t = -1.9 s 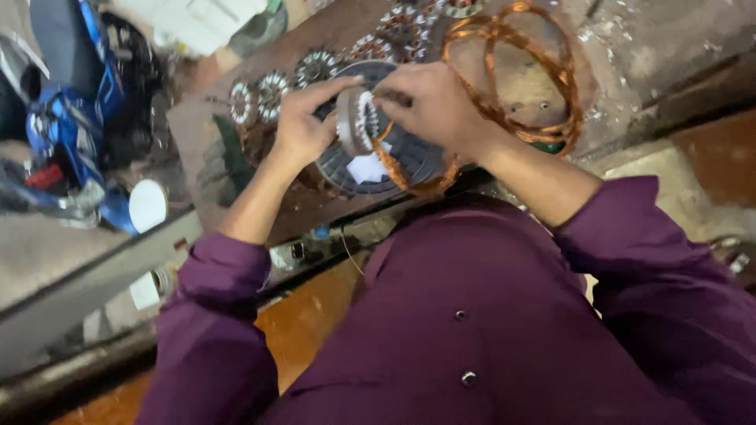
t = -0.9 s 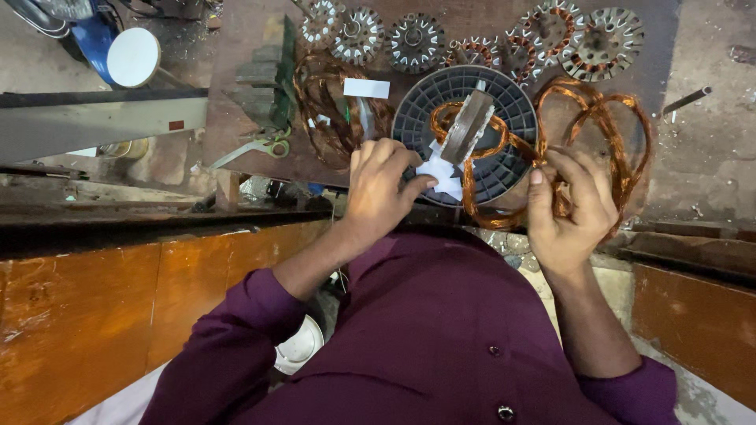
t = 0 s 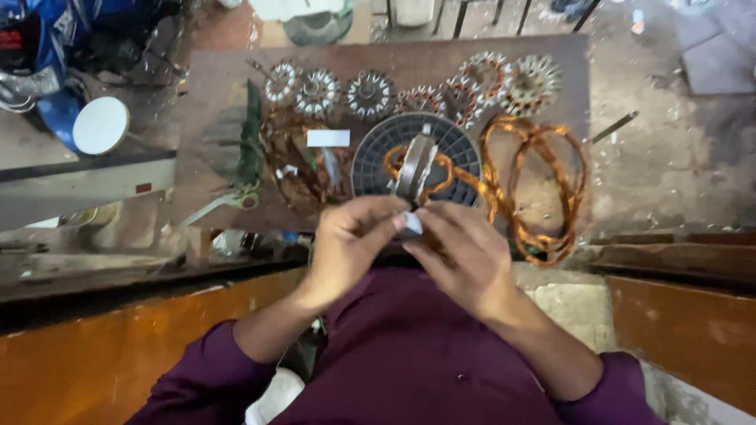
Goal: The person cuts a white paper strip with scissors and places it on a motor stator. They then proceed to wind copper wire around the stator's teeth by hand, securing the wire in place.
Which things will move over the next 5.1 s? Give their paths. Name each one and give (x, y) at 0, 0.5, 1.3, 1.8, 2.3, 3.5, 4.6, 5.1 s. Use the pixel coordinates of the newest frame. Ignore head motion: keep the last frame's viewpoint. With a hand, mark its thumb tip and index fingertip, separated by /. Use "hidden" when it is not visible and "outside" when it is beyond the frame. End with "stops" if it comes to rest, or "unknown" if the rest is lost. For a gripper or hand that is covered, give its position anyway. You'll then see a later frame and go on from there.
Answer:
single loop of copper wire coil: (463, 179) (463, 179) (463, 179) (463, 179) (480, 186) (476, 207) (516, 182) (507, 158)
small white paper piece: (412, 222) (431, 208) (440, 151) hidden hidden hidden hidden hidden
left hand: (399, 220)/(401, 207) (400, 199)/(408, 192) (411, 154)/(425, 132) (408, 154)/(426, 131) (396, 190)/(402, 165) (402, 182)/(406, 171) (401, 186)/(423, 171) (396, 173)/(415, 162)
right hand: (418, 241)/(428, 215) (449, 211)/(451, 197) (450, 167)/(445, 152) (446, 157)/(450, 146) (421, 219)/(452, 163) (452, 184)/(434, 178) (442, 198)/(429, 163) (442, 189)/(441, 174)

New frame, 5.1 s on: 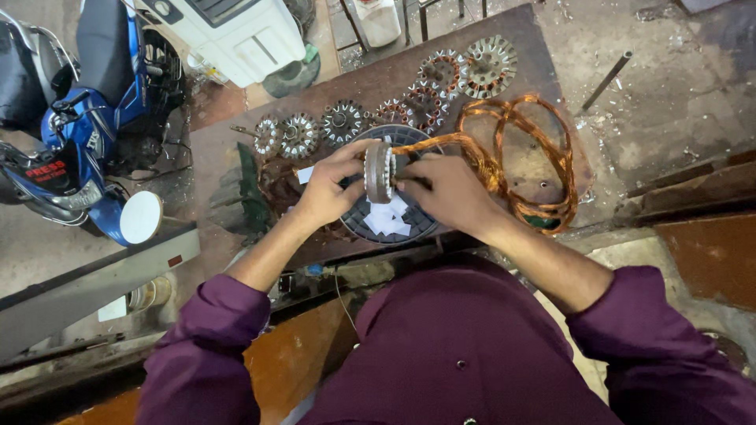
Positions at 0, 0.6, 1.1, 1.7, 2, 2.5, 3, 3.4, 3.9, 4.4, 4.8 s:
single loop of copper wire coil: (451, 144) (453, 141) (455, 142) (452, 140) stops
left hand: (364, 186)/(377, 171) (367, 189)/(380, 170) (374, 190)/(382, 169) (357, 196)/(373, 170) (362, 203)/(375, 172) (369, 202)/(375, 177) (369, 199)/(372, 179) (363, 198)/(370, 178) (364, 199)/(374, 175) (368, 201)/(375, 173) (365, 200)/(367, 185)

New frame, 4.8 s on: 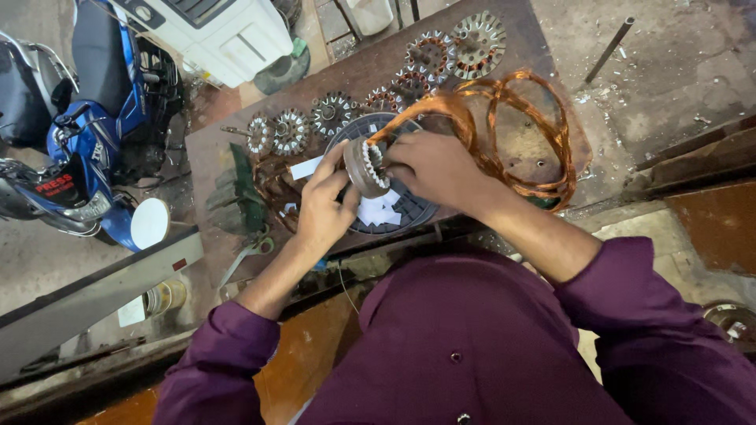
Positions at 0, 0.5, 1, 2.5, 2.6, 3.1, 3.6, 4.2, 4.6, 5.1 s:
single loop of copper wire coil: (435, 114) (423, 110) (432, 115) (400, 137) stops
small white paper piece: hidden hidden hidden (352, 214) (345, 212) (354, 226) (356, 225) (374, 217) (382, 221) (395, 155)
left hand: (355, 187)/(355, 173) (346, 188)/(353, 163) (351, 189)/(358, 163) (353, 220)/(342, 210) (353, 220)/(341, 208) (355, 225)/(344, 212) (353, 221)/(338, 216) (368, 223)/(370, 206) (373, 231)/(370, 211) (334, 178)/(311, 156)
right hand: (395, 173)/(389, 162) (389, 173)/(387, 164) (394, 172)/(389, 164) (417, 188)/(413, 179) (418, 188)/(414, 179) (415, 198)/(412, 188) (408, 206)/(404, 196) (381, 227)/(379, 206) (393, 229)/(392, 211) (410, 164)/(406, 153)

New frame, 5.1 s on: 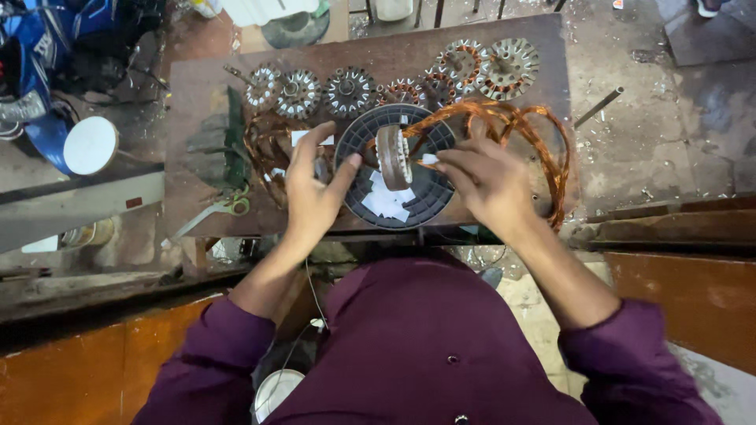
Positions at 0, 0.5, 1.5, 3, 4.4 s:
single loop of copper wire coil: (455, 124) (455, 124) (455, 124) (455, 124) (443, 224)
left hand: (355, 163)/(338, 134) (391, 163)/(382, 121) (389, 168)/(395, 132) (382, 155)/(383, 117) (381, 147)/(399, 133)
right hand: (442, 171)/(442, 159) (427, 164)/(423, 151) (429, 178)/(430, 168) (434, 199)/(420, 164) (417, 151)/(422, 124)

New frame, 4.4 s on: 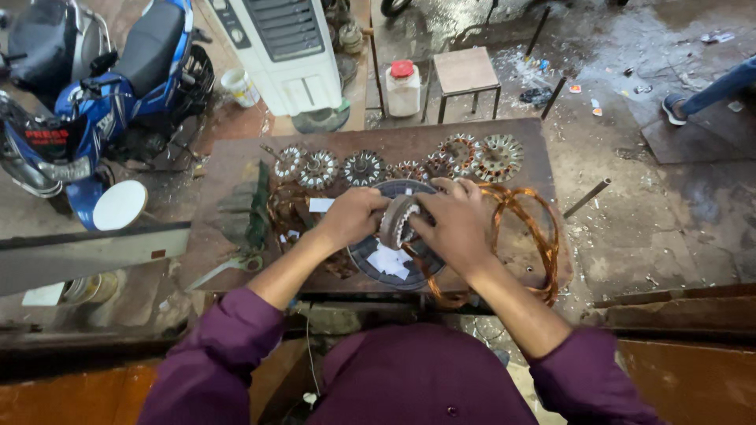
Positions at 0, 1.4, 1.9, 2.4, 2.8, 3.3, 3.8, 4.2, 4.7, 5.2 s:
ring-shaped metal stator with white slot liners: (398, 221) (397, 228) (397, 227) (395, 226) (397, 225) (400, 227) (401, 224) (395, 227) (384, 232) (380, 232)
single loop of copper wire coil: (435, 281) (409, 277) (409, 269) (410, 268) (430, 248) (447, 267) (443, 277) (440, 277) (438, 274) (433, 260)
left hand: (383, 215)/(399, 205) (384, 227)/(404, 213) (383, 232)/(401, 213) (384, 236)/(395, 218) (382, 232)/(395, 216) (378, 228)/(389, 219) (367, 231)/(367, 232) (362, 238)/(361, 248) (355, 238)/(351, 245) (365, 236)/(354, 247)
right hand: (412, 218)/(417, 196) (410, 260)/(405, 242) (411, 261)/(405, 242) (425, 267)/(409, 244) (411, 275)/(415, 245) (443, 319)/(440, 302) (437, 264)/(424, 238) (423, 268)/(412, 242) (424, 273)/(411, 245) (424, 276)/(410, 245)

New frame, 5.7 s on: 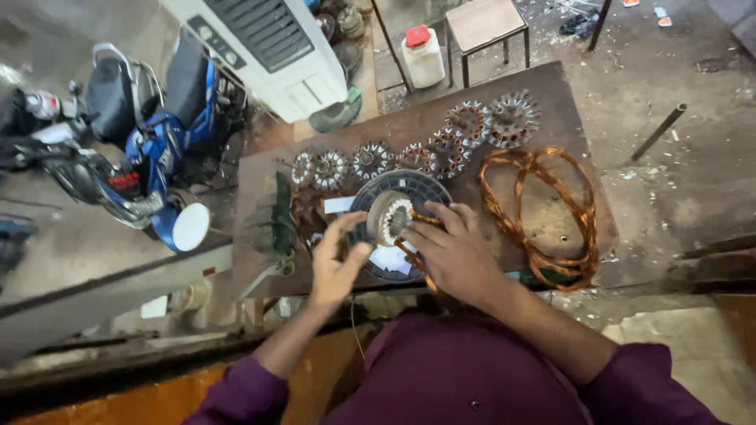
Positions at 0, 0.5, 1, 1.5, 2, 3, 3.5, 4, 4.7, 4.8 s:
single loop of copper wire coil: (422, 260) (417, 267) (411, 267) (414, 265) (406, 260) (406, 260) (436, 259) (450, 255) (441, 258) (441, 258)
left hand: (368, 240)/(359, 215) (395, 244)/(375, 221) (392, 242)/(373, 221) (393, 245)/(372, 218) (394, 244)/(375, 219) (394, 244)/(375, 221) (397, 248)/(375, 218) (433, 317)/(447, 272) (408, 290)/(438, 291) (418, 284)/(439, 289)
right hand: (421, 252)/(406, 229) (413, 247)/(409, 232) (415, 250)/(406, 235) (424, 232)/(427, 207) (426, 242)/(433, 215) (426, 287)/(423, 258) (456, 315)/(449, 261) (531, 205)/(494, 206) (553, 183)/(556, 190) (561, 160)/(565, 163)

